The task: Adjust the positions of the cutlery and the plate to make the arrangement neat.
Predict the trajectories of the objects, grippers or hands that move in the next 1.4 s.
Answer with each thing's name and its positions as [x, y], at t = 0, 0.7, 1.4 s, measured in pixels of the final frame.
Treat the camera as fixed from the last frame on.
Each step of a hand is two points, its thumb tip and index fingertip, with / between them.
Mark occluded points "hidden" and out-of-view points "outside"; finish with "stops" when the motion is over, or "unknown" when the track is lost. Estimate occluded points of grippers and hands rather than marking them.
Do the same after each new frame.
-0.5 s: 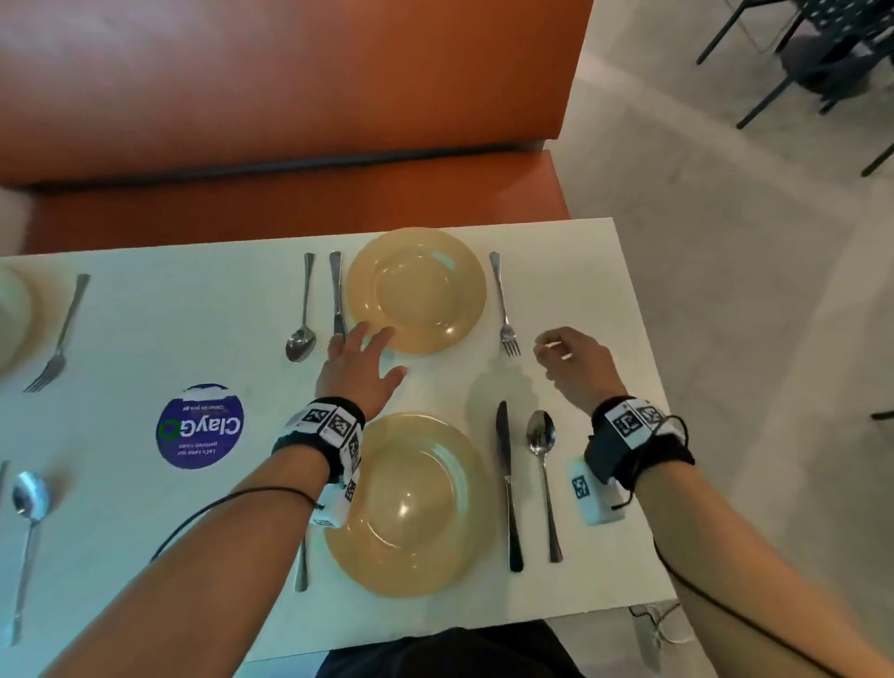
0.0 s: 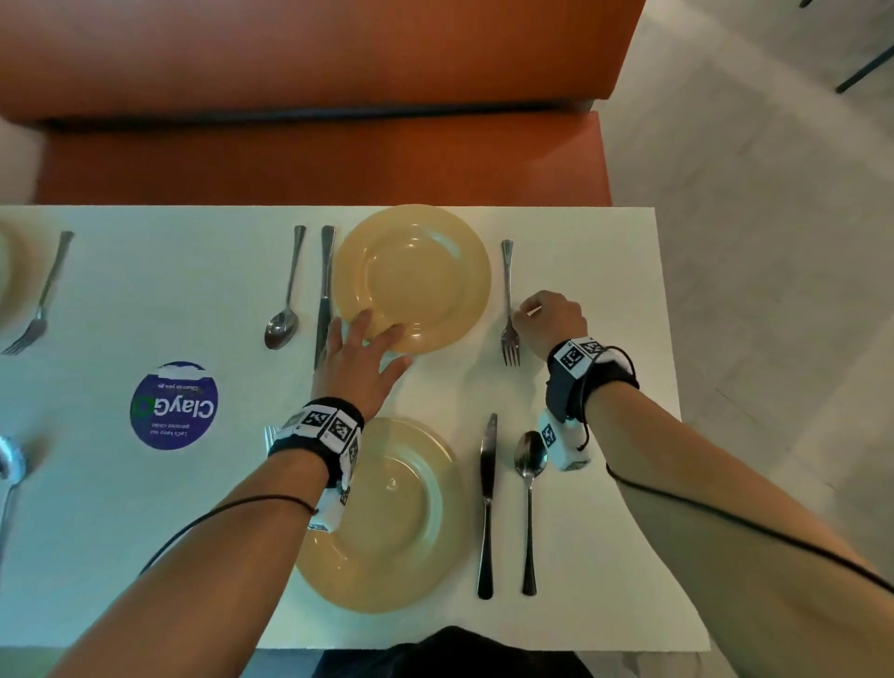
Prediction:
yellow plate: [412, 278] [432, 273] [429, 274]
left hand: [406, 356]/[399, 325] [422, 350]/[418, 326] [413, 347]/[406, 317]

